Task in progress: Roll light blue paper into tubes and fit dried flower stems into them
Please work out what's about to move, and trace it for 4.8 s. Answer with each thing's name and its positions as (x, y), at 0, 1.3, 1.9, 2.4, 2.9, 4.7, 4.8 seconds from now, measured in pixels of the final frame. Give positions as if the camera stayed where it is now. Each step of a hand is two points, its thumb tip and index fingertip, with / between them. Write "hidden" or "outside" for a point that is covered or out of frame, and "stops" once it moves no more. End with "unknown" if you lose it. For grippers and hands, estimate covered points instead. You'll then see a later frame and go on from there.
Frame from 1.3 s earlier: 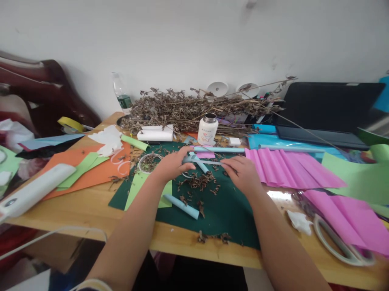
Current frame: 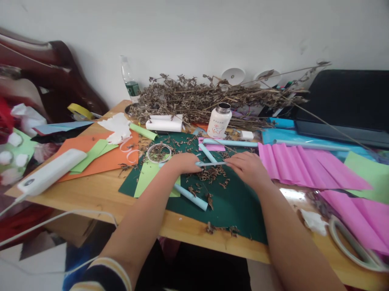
light blue paper tube: (182, 165) (197, 164) (196, 163) (195, 163) (197, 164) (226, 173) (229, 173)
left hand: (202, 170)/(195, 171) (200, 170)/(191, 172) (200, 170)/(191, 171) (198, 169)/(191, 172) (200, 170)/(193, 173) (234, 171)/(230, 160) (238, 172)/(233, 162)
right hand: (230, 163)/(226, 161) (230, 161)/(225, 159) (230, 161)/(226, 159) (230, 162)/(225, 160) (232, 163)/(226, 161) (247, 172)/(232, 151) (245, 172)/(234, 153)

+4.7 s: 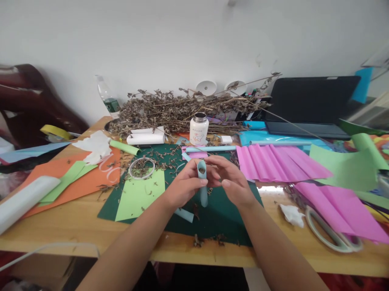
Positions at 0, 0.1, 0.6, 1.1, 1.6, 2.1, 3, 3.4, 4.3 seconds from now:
light blue paper tube: (203, 183) (206, 183) (209, 190) (214, 172) (214, 173) (212, 184) (213, 184) (212, 183) outside
left hand: (209, 180)/(206, 170) (213, 181)/(209, 170) (215, 175)/(216, 176) (213, 176)/(219, 178) (213, 177)/(212, 172) (211, 180)/(212, 176) (212, 178)/(207, 176) (210, 182)/(203, 176) outside
right hand: (222, 180)/(208, 160) (220, 180)/(209, 162) (214, 173)/(210, 170) (213, 174)/(211, 171) (214, 175)/(207, 165) (214, 174)/(207, 169) (213, 172)/(206, 174) (209, 176)/(204, 176) outside/(127, 283)

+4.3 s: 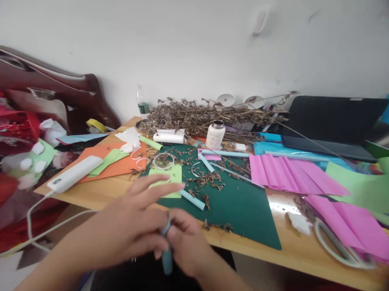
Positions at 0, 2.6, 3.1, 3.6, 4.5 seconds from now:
light blue paper tube: (167, 249) (195, 242) (204, 225) (195, 210) (203, 216)
left hand: (167, 236)/(166, 229) (198, 211)/(189, 194) (197, 190)/(191, 183) (186, 181)/(182, 175) (194, 183)/(187, 183)
right hand: (172, 227)/(163, 223) outside/(183, 280) (224, 267)/(220, 259) (223, 249)/(218, 246) (221, 248)/(217, 245)

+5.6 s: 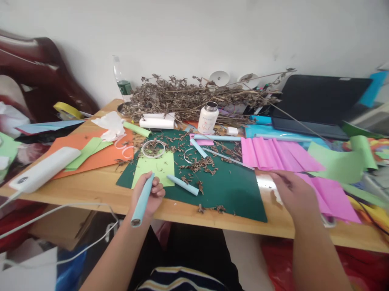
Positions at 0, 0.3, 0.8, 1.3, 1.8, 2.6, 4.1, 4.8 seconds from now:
light blue paper tube: (143, 200) (157, 194) (258, 184) (254, 186) (247, 182) (247, 186) (246, 187) (249, 190)
white-handled scissors: (327, 220) (327, 220) (309, 201) (338, 221) (313, 212) (301, 213) (303, 207) (302, 210)
left hand: (154, 175)/(151, 182) (147, 166)/(142, 165) (264, 195)/(267, 182) (268, 197)/(254, 192) (261, 190)/(249, 189) (259, 191)/(251, 191) (258, 194)/(251, 195) (256, 197)/(247, 196)
right hand: (273, 176)/(270, 174) (312, 220)/(311, 220) (304, 203)/(312, 203) (324, 230)/(327, 228) (307, 251)/(297, 225) (307, 259)/(301, 230) (305, 250)/(300, 230) (302, 252)/(301, 230)

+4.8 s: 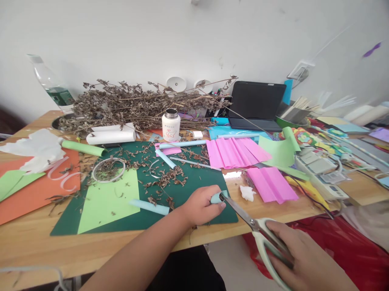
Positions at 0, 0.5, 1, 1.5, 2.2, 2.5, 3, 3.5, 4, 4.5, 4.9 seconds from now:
light blue paper tube: (216, 198) (215, 199) (218, 198) (217, 196) (223, 196) (223, 195) (226, 198) (226, 196) (216, 193) (220, 192) (220, 194)
white-handled scissors: (255, 226) (253, 224) (257, 221) (260, 218) (264, 221) (266, 220) (270, 219) (279, 207) (265, 221) (257, 225) (257, 224)
left hand: (223, 204)/(216, 205) (222, 208)/(217, 204) (230, 203)/(220, 203) (235, 211)/(220, 198) (235, 200)/(225, 202) (235, 200)/(226, 202) (237, 208)/(231, 207) (236, 206)/(230, 203) (227, 195)/(218, 194) (228, 196)/(228, 195) (230, 198)/(226, 195)
right hand: (268, 247)/(264, 226) (269, 239)/(262, 226) (269, 238)/(264, 222) (272, 230)/(268, 224) (277, 235)/(274, 230) (277, 232)/(276, 226) (285, 231)/(285, 231) (282, 223)/(278, 213) (273, 241)/(265, 226) (268, 243)/(262, 237) (267, 243)/(263, 240)

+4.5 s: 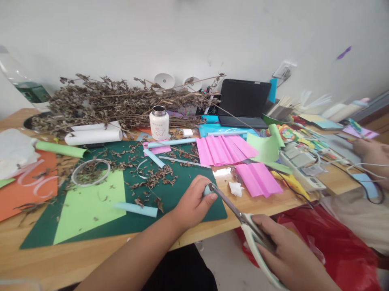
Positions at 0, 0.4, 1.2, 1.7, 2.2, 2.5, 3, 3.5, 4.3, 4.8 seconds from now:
light blue paper tube: (208, 190) (208, 192) (211, 198) (213, 197) (212, 194) (214, 195) (215, 193) (221, 198) (210, 191) (200, 185)
white-handled scissors: (244, 221) (244, 219) (251, 219) (257, 212) (261, 208) (258, 209) (262, 207) (264, 211) (236, 184) (217, 180)
left hand: (216, 194)/(216, 192) (218, 196)/(214, 193) (221, 203)/(217, 201) (218, 205)/(221, 198) (217, 200)/(215, 198) (220, 202)/(218, 199) (220, 199)/(219, 200) (223, 204)/(226, 203) (215, 195)/(212, 191) (208, 187)/(198, 184)
right hand: (254, 238)/(249, 232) (253, 238)/(249, 234) (263, 235)/(262, 234) (271, 225)/(266, 219) (276, 217)/(271, 213) (273, 220)/(270, 215) (277, 219)/(278, 216) (278, 220)/(279, 220) (238, 192)/(241, 188) (217, 187)/(210, 178)

